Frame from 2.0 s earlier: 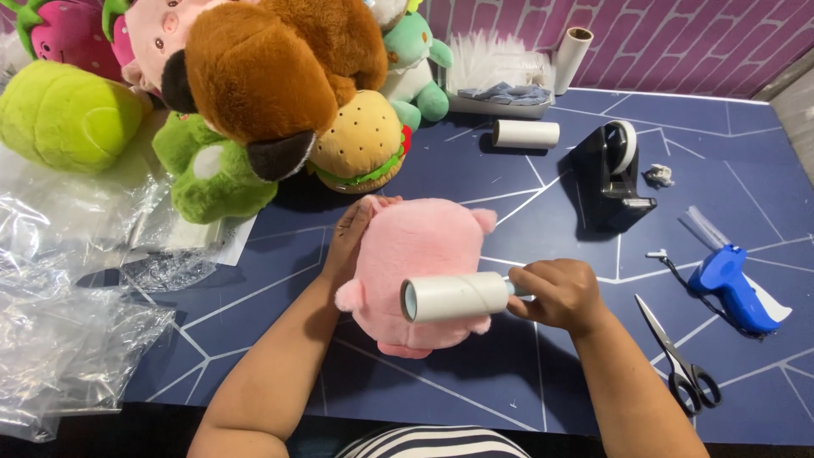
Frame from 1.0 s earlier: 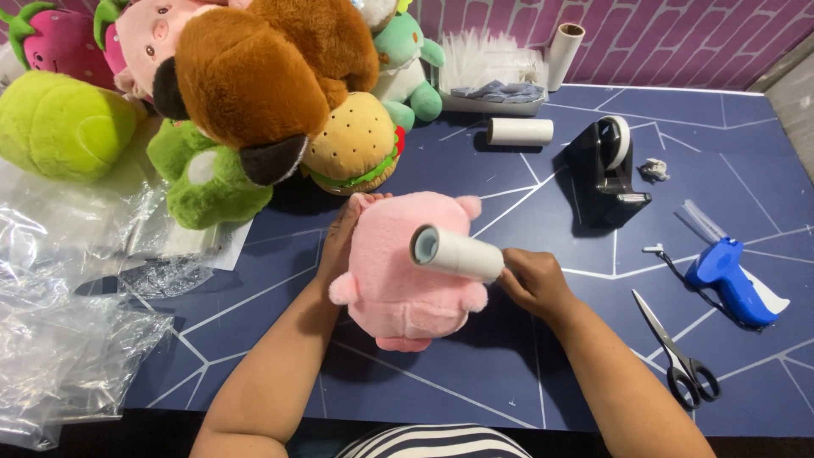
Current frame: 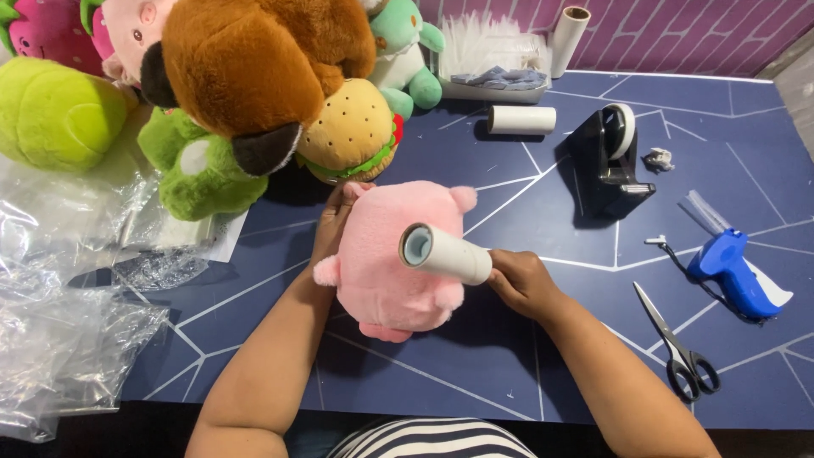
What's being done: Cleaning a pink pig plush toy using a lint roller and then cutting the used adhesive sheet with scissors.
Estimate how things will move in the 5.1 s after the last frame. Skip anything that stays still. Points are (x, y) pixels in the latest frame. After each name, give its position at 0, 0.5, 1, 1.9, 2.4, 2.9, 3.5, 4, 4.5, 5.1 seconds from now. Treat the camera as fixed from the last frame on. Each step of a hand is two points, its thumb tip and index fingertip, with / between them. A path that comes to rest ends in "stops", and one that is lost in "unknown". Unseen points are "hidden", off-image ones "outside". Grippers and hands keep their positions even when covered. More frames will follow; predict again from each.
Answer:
pink pig plush toy: (394, 258) (400, 254) (392, 249) (394, 252) (393, 252) (390, 254) (386, 254) (374, 258) (379, 248) (368, 259)
lint roller with light blue handle: (454, 256) (472, 209) (451, 244) (459, 261) (452, 253) (467, 274) (439, 290) (485, 241) (443, 289) (491, 234)
left hand: (354, 182)/(375, 193) (356, 184)/(374, 191) (354, 180)/(364, 182) (340, 190)/(347, 185) (329, 206)/(337, 199) (333, 201)/(341, 195) (348, 184)/(354, 178) (355, 175)/(362, 168) (407, 84)/(412, 84) (411, 74)/(416, 73)
right hand: (489, 270)/(481, 272) (500, 238)/(494, 254) (486, 260)/(485, 269) (493, 272)/(478, 256) (485, 268)/(488, 271) (499, 279)/(487, 281) (463, 290)/(479, 284) (505, 266)/(497, 264) (469, 291)/(474, 284) (495, 278)/(478, 261)

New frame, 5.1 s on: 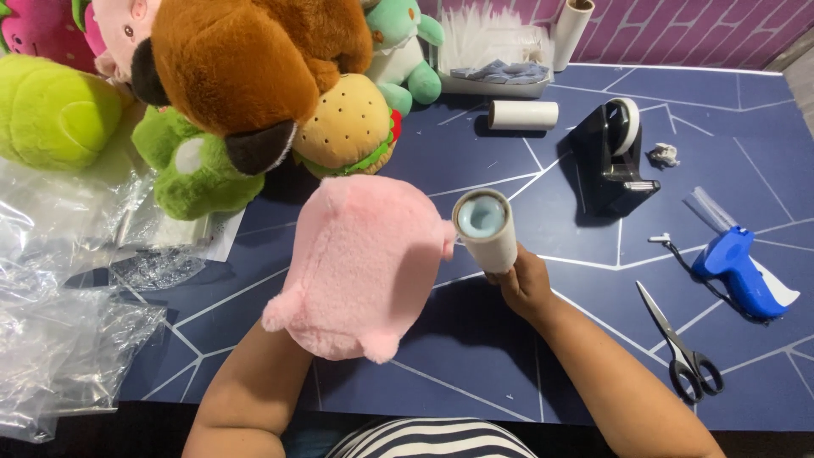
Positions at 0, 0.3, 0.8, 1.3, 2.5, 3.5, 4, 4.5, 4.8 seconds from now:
pink pig plush toy: (362, 265) (367, 266) (364, 250) (378, 256) (380, 214) (406, 217) (435, 213) (429, 224) (409, 207)
lint roller with light blue handle: (490, 237) (456, 262) (438, 329) (449, 262) (422, 296) (466, 243) (529, 183) (517, 178) (492, 200)
left hand: (405, 74)/(412, 72) (366, 131)/(374, 123) (344, 153)/(355, 143) (315, 209)/(325, 197) (330, 179)/(343, 165) (354, 189)/(362, 160) (387, 241)/(374, 169) (384, 236)/(379, 183) (375, 218)/(341, 166)
right hand: (493, 282)/(477, 264) (471, 275)/(458, 254) (468, 314)/(446, 290) (477, 269)/(472, 269) (459, 293)/(464, 274) (497, 264)/(492, 253) (537, 231)/(518, 237) (532, 224)/(514, 239) (514, 236)/(503, 254)

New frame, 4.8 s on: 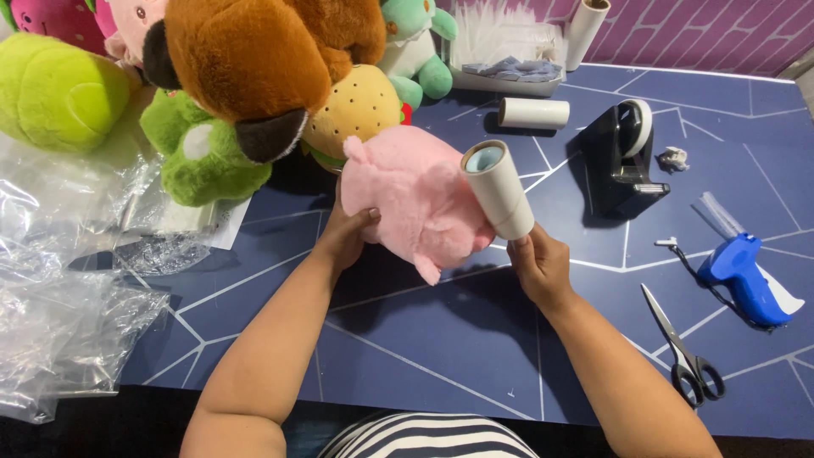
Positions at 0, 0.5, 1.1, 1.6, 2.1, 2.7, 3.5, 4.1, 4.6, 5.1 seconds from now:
pink pig plush toy: (417, 200) (422, 211) (421, 218) (421, 220) (426, 215) (425, 213) (436, 215) stops
lint roller with light blue handle: (501, 195) (537, 217) (500, 232) (498, 238) (478, 292) (482, 276) (520, 237) (501, 247) (550, 224) (511, 239)
left hand: (383, 208)/(350, 156) (386, 215)/(357, 159) (402, 229)/(377, 163) (407, 231)/(382, 166) (404, 218)/(376, 162) (405, 218)/(378, 160) (428, 223)/(381, 175) stops
right hand: (522, 231)/(510, 250) (560, 248)/(539, 256) (566, 226)/(545, 237) (568, 228)/(547, 240) (536, 249)/(530, 264) (544, 242)/(530, 257) (478, 262)/(489, 261) (494, 268)/(501, 273) (492, 253)/(490, 258) (487, 263)/(497, 267)

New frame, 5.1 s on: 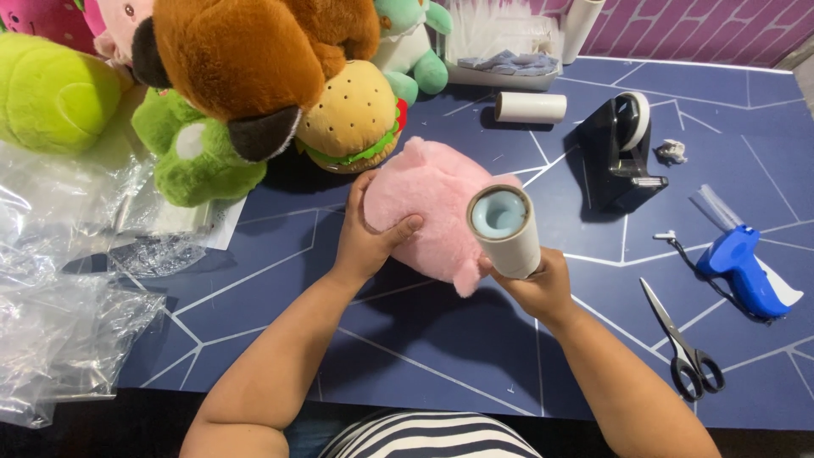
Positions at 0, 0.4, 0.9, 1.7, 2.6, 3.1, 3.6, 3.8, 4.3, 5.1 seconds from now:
lint roller with light blue handle: (507, 235) (544, 225) (558, 219) (536, 236) (521, 173) (514, 182) (511, 210) stops
black-handled scissors: (682, 345) (682, 345) (682, 345) (682, 345) (682, 345) (682, 345) (674, 344) (672, 344) (672, 353) (581, 306)
left hand: (424, 221)/(378, 172) (424, 220)/(378, 171) (426, 223)/(375, 171) (477, 262)/(474, 258) (470, 216)/(464, 214) (468, 217)/(466, 210) (459, 209)/(461, 219) (456, 205)/(458, 221) (452, 204)/(461, 216) (458, 209)/(461, 217)
right hand: (484, 259)/(494, 263) (486, 261)/(486, 267) (494, 264)/(492, 260) (477, 265)/(474, 263) (534, 205)/(545, 208) (526, 218)/(539, 208) (646, 278)/(647, 268) (690, 363)/(677, 341) (685, 387)/(696, 358) (602, 335)/(612, 303)

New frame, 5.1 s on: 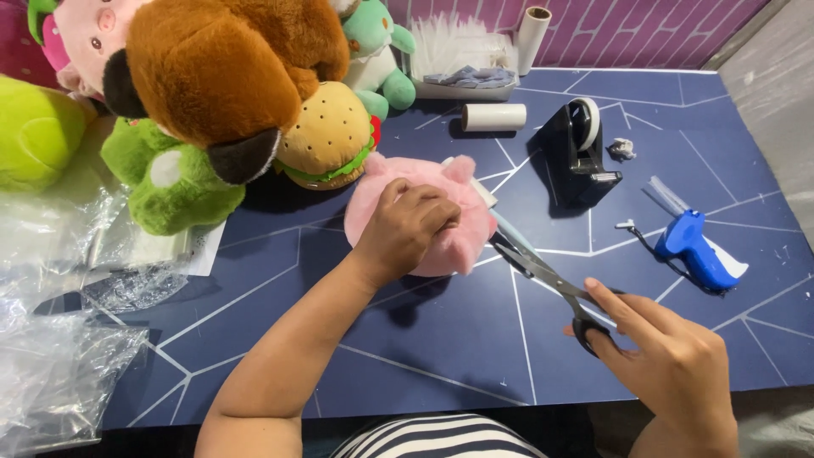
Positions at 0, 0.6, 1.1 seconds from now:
black-handled scissors: (567, 291) (531, 273) (529, 272)
right hand: (587, 317)/(593, 286) (557, 301)/(549, 263) (558, 302)/(547, 265)

